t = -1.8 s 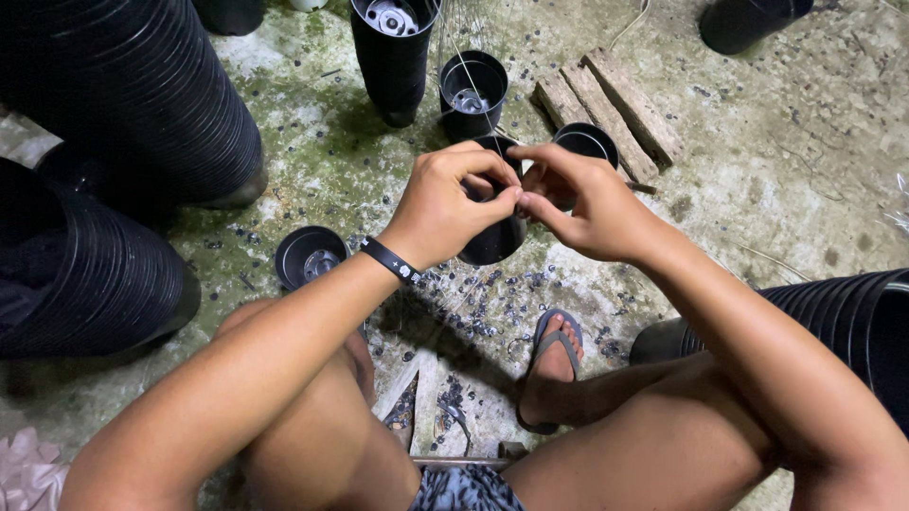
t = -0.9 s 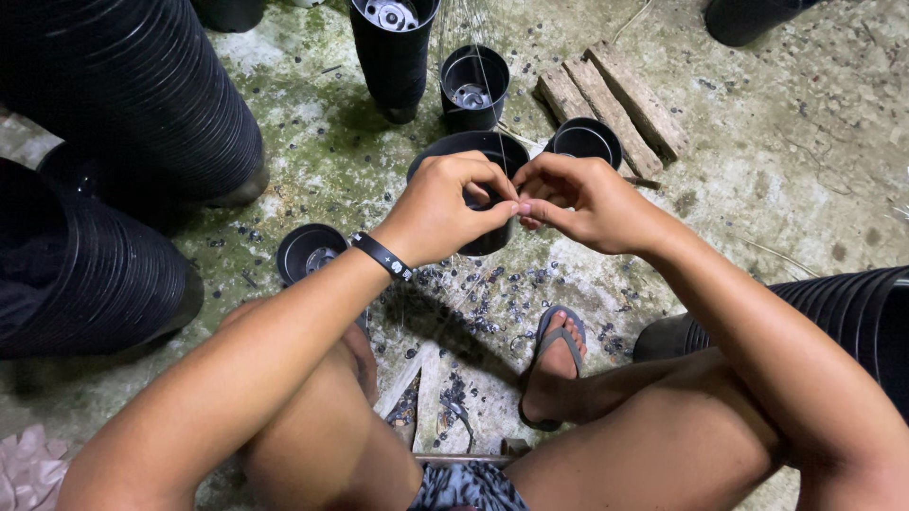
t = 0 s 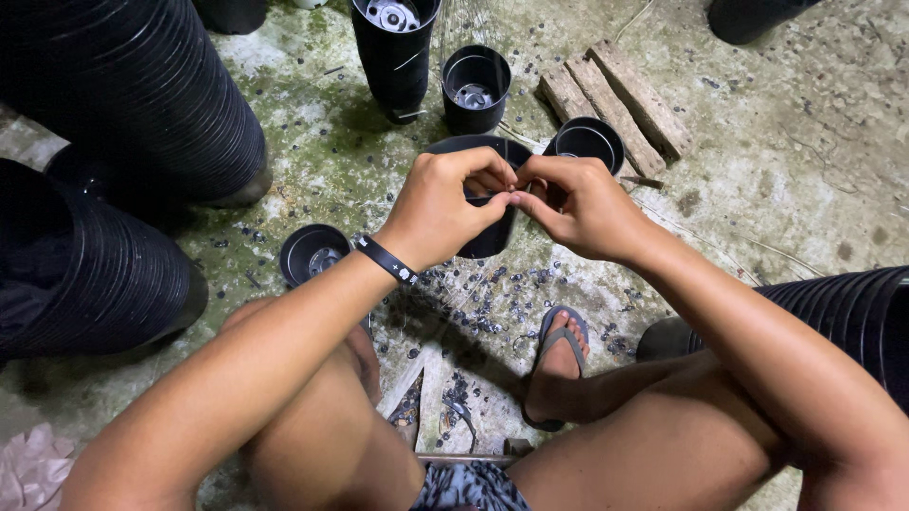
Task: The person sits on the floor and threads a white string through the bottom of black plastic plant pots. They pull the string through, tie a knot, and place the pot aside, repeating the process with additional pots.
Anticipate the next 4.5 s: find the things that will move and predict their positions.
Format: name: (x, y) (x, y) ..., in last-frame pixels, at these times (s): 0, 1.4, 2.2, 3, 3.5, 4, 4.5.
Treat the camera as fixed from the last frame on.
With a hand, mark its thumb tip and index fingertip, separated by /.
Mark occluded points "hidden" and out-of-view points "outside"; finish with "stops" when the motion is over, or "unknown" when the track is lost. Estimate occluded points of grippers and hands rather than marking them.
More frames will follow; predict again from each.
black plastic plant pot: (480, 199) (486, 197) (487, 195) (497, 202) (504, 213) stops
thin white string: (415, 60) (509, 147) (518, 145) (532, 97) (541, 64) (553, 66) (545, 106)
right hand: (514, 202)/(523, 192) (520, 197)/(526, 185) (517, 195)/(528, 187) (525, 179)/(526, 169) (527, 173)/(532, 172) (531, 170)/(535, 166) (535, 182)/(532, 170)

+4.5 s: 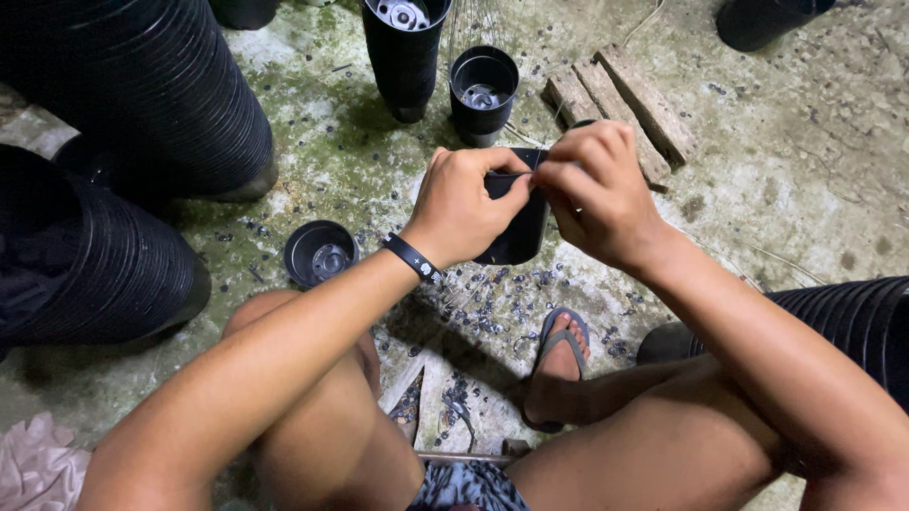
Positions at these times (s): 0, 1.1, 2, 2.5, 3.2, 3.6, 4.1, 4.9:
black plastic plant pot: (511, 210) (506, 184) (502, 136) (488, 106) (498, 94) (507, 97) (530, 147) (523, 233)
thin white string: (558, 106) hidden (679, 86) (702, 81) (645, 160) (696, 3) (670, 43) (637, 91)
left hand: (530, 182)/(523, 182) (532, 216)/(522, 209) (530, 196)/(517, 188) (525, 174)/(507, 185) (537, 187)/(524, 197) (538, 186)/(526, 194) (537, 166)/(527, 124) (463, 142)/(475, 146)
right hand: (544, 183)/(543, 170) (542, 216)/(546, 207) (543, 186)/(551, 178) (543, 175)/(540, 157) (547, 163)/(559, 161) (557, 153)/(589, 130) (568, 164)/(559, 153) (575, 216)/(561, 190)

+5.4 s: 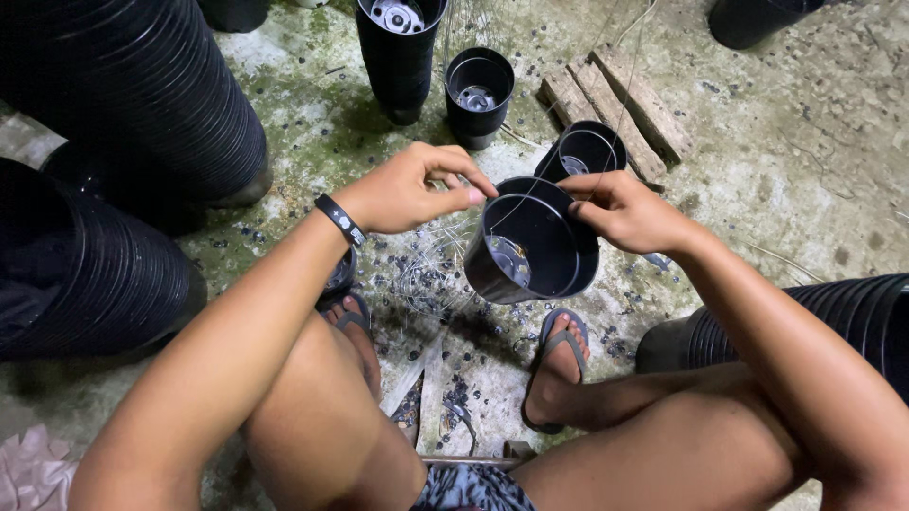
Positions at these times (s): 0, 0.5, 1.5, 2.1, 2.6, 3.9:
black plastic plant pot: (531, 241) (536, 261) (511, 239) (522, 234) (517, 236) (517, 239)
thin white string: (604, 85) (522, 143) (498, 106) (500, 100) (485, 87) (495, 83)
left hand: (477, 200)/(492, 194) (489, 251)/(486, 241) (510, 199)/(499, 192) (502, 198)/(504, 187) (498, 185)/(493, 173) (507, 197)/(505, 183)
right hand: (575, 208)/(555, 192) (562, 210)/(548, 208) (520, 232)/(509, 188) (533, 227)/(520, 190) stops

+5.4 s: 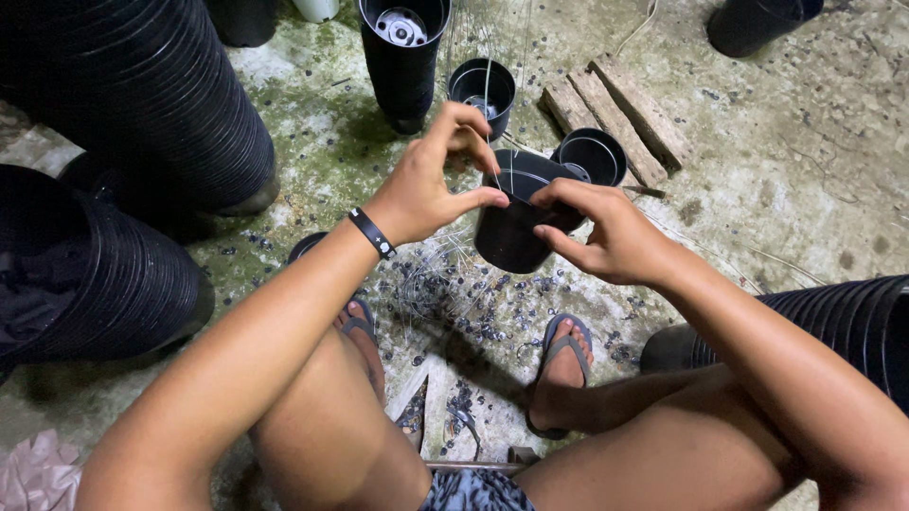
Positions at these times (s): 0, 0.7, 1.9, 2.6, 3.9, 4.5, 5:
thin white string: (487, 82) (494, 85) (495, 93) (461, 102) (587, 71) (505, 99) (487, 93)
left hand: (506, 199)/(488, 140) (509, 211)/(495, 191) (511, 220)/(502, 212) (507, 229)/(506, 219) (525, 228)/(520, 227) (528, 213)/(517, 209) (524, 187)/(520, 190)
right hand: (541, 235)/(537, 205) (539, 236)/(534, 208) (535, 231)/(536, 210) (533, 235)/(529, 222) (535, 188)/(537, 189) (532, 203)/(537, 198) (535, 193)/(541, 192)

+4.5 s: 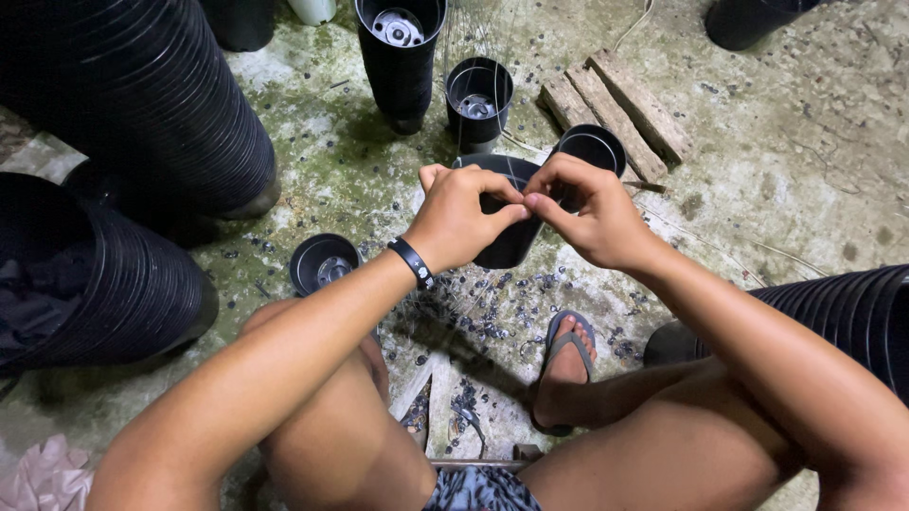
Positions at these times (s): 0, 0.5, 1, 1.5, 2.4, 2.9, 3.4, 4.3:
black plastic plant pot: (503, 213) (512, 229) (517, 240) (502, 247) (509, 238) (501, 212) (509, 214) (486, 147)
thin white string: (500, 99) (482, 94) (491, 90) (514, 83) (555, 87) (561, 81) (555, 82) (548, 93)
left hand: (525, 213)/(514, 209) (521, 187)/(517, 190) (522, 174)/(515, 183) (524, 189)/(521, 187) (525, 228)/(503, 208) (528, 223)/(508, 206) (531, 214)/(508, 200) (527, 211)/(518, 216)
right hand: (529, 203)/(534, 198) (532, 193)/(538, 191) (533, 202)/(534, 193) (539, 212)/(527, 200) (538, 209)/(548, 206) (542, 203)/(546, 204) (547, 191)/(551, 193) (544, 191)/(534, 188)

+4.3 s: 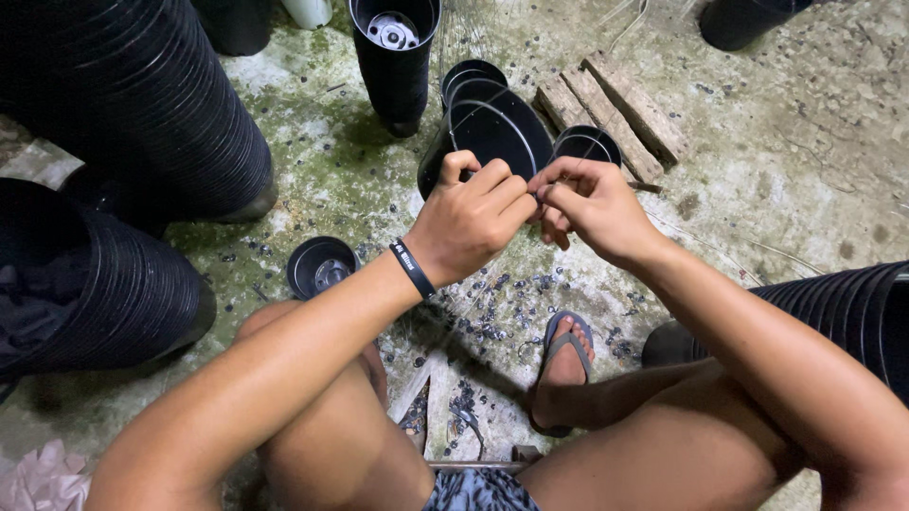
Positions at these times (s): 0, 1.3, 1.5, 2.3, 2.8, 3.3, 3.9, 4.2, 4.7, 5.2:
black plastic plant pot: (486, 146) (464, 228) (452, 235) (427, 297) (412, 309) (416, 326) (492, 81) (468, 55) (465, 61) (445, 79)
thin white string: (547, 92) (479, 94) (446, 114) (372, 179) (386, 203) (406, 232) hidden hidden hidden hidden
left hand: (527, 210)/(517, 215) (465, 186)/(457, 179) (436, 120)/(435, 100) (317, 84)/(348, 129) (323, 76)/(356, 99) (351, 81)/(380, 109) (435, 121)/(408, 79) (439, 137)/(421, 99) (436, 156)/(425, 124) (403, 161)/(389, 132)
right hand: (543, 190)/(534, 187) (532, 241)/(538, 222) (518, 270)/(515, 251) (466, 349)/(462, 339) (472, 339)/(457, 325) (473, 365)/(449, 353) (519, 154)/(514, 147) (499, 132)/(493, 122) (477, 136)/(487, 136) (482, 185)/(483, 168)

